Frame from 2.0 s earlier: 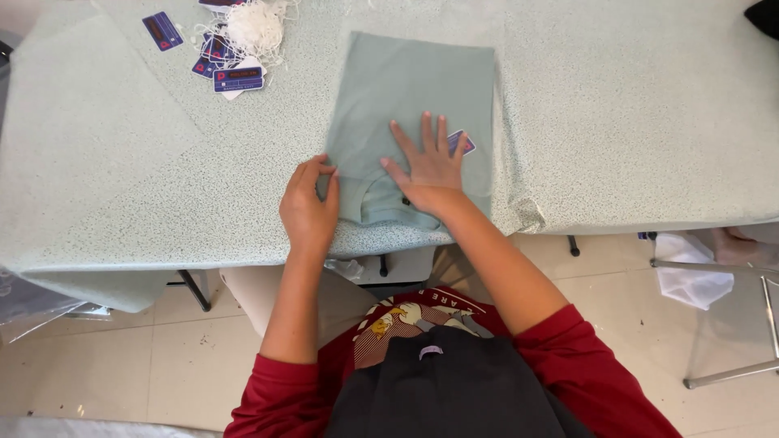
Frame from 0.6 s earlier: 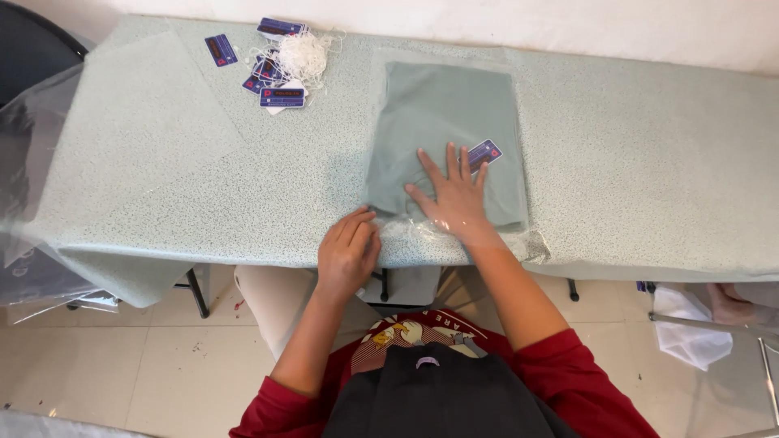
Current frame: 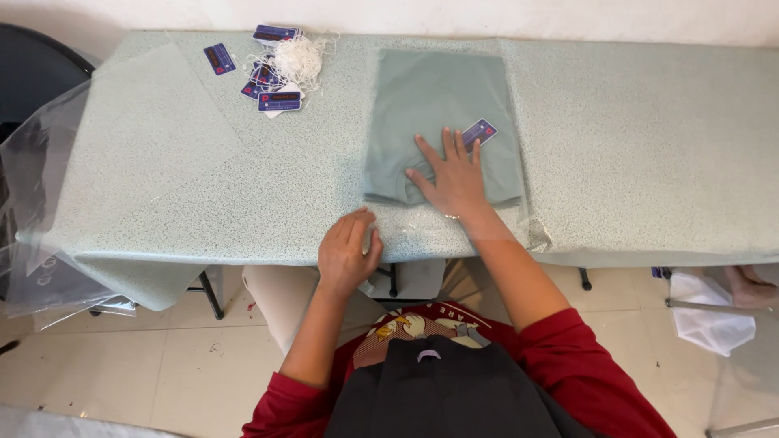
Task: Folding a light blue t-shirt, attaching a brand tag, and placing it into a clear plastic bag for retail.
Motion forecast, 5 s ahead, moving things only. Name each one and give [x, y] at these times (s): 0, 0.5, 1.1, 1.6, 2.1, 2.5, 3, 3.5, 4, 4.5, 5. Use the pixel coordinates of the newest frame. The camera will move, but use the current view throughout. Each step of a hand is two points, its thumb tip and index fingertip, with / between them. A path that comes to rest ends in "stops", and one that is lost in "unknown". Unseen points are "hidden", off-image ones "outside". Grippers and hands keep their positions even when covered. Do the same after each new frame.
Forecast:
folded light blue t-shirt with tag: [443, 125] [445, 128] [455, 131] [454, 155] [448, 168] [447, 172] [448, 169] [446, 179] [448, 173] [444, 165] [435, 164]
clear plastic bag: [443, 139] [445, 139] [454, 142] [453, 160] [448, 171] [447, 173] [448, 169] [446, 179] [449, 173] [444, 165] [437, 164]
left hand: [373, 230]/[374, 222] [377, 235]/[370, 215] [359, 201]/[352, 206] [365, 238]/[357, 217] [367, 262]/[363, 241] [363, 249]/[364, 246] [362, 248]/[361, 243] [351, 260]/[345, 272] [440, 224]/[431, 188] [440, 214]/[423, 179] [396, 113]/[388, 82]
right hand: [408, 171]/[418, 140] [465, 259]/[468, 224] [529, 216]/[536, 205] [526, 237]/[526, 226] [517, 259]/[522, 240] [521, 253]/[529, 241] [533, 234]/[536, 234] [535, 259]/[530, 255] [479, 224]/[478, 192] [459, 213]/[461, 191] [402, 113]/[395, 90]

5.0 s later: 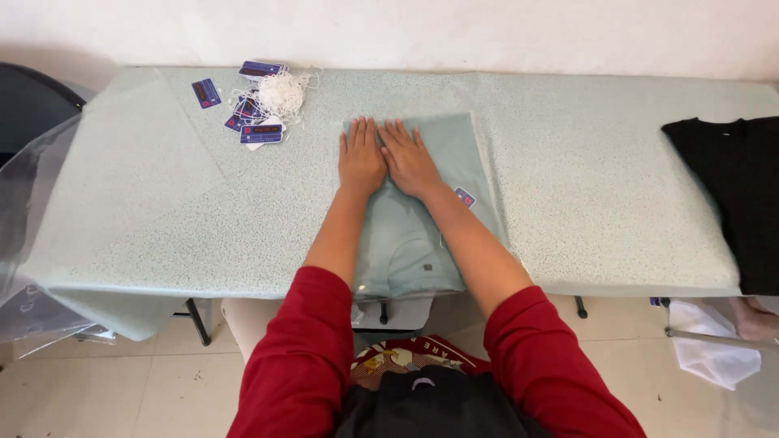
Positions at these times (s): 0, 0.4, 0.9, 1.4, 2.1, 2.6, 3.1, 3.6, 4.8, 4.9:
folded light blue t-shirt with tag: [416, 198] [417, 202] [415, 203] [426, 209] [424, 201] [442, 159] [430, 160] [409, 166] [400, 169] [401, 169]
clear plastic bag: [419, 198] [419, 202] [417, 203] [428, 209] [426, 201] [442, 162] [430, 160] [409, 166] [400, 171] [401, 171]
left hand: [378, 148]/[371, 118] [381, 147]/[370, 123] [385, 147]/[371, 122] [378, 130]/[366, 109] [363, 121]/[354, 112] [341, 97]/[330, 109] [343, 138]/[334, 136] [388, 125]/[372, 98] [405, 148]/[395, 117] [406, 149]/[395, 117]
right hand: [383, 149]/[377, 127] [386, 147]/[382, 128] [410, 135]/[414, 115] [455, 125]/[449, 110] [456, 122]/[467, 113] [521, 104]/[536, 100] [520, 122]/[528, 121] [471, 108]/[483, 80] unknown

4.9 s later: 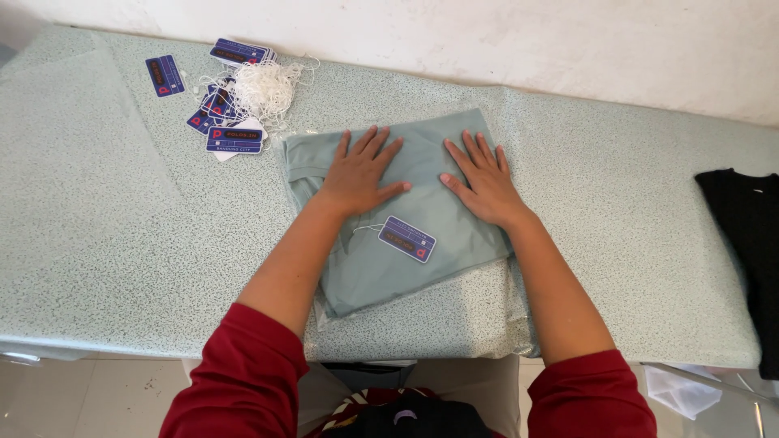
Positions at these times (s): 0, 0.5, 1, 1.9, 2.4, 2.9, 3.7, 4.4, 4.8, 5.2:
left hand: [411, 186]/[401, 142] [410, 187]/[402, 143] [412, 188]/[402, 143] [413, 187]/[402, 144] [409, 186]/[403, 144] [454, 355]/[496, 366] [302, 316]/[334, 291] outside/[394, 388] [348, 322]/[334, 283] [354, 309]/[342, 272]

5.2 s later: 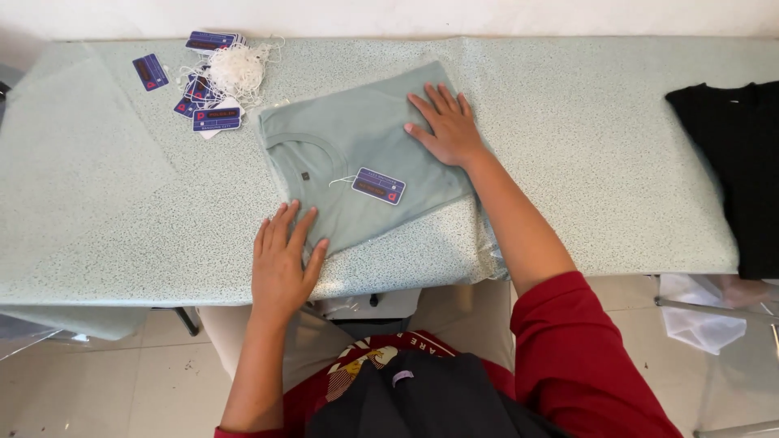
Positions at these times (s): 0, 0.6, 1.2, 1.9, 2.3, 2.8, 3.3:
folded light blue t-shirt with tag: [371, 158] [371, 154] [367, 160] [373, 194] [369, 209] [284, 232] [96, 178]
clear plastic bag: [371, 158] [371, 154] [367, 160] [373, 194] [369, 209] [284, 232] [96, 178]
clear plastic bag: [75, 164] [75, 164] [75, 164] [55, 175] [67, 168] [17, 146] outside
left hand: [327, 243]/[314, 214] [327, 241]/[314, 214] [337, 259]/[319, 225] [123, 243]/[81, 226] [81, 228]/[39, 219] outside outside
right hand: [404, 126]/[409, 98] [404, 126]/[408, 97] [404, 127]/[409, 99] [392, 146]/[405, 111] [369, 152]/[386, 144] [289, 169]/[281, 151] [135, 135]/[146, 113]

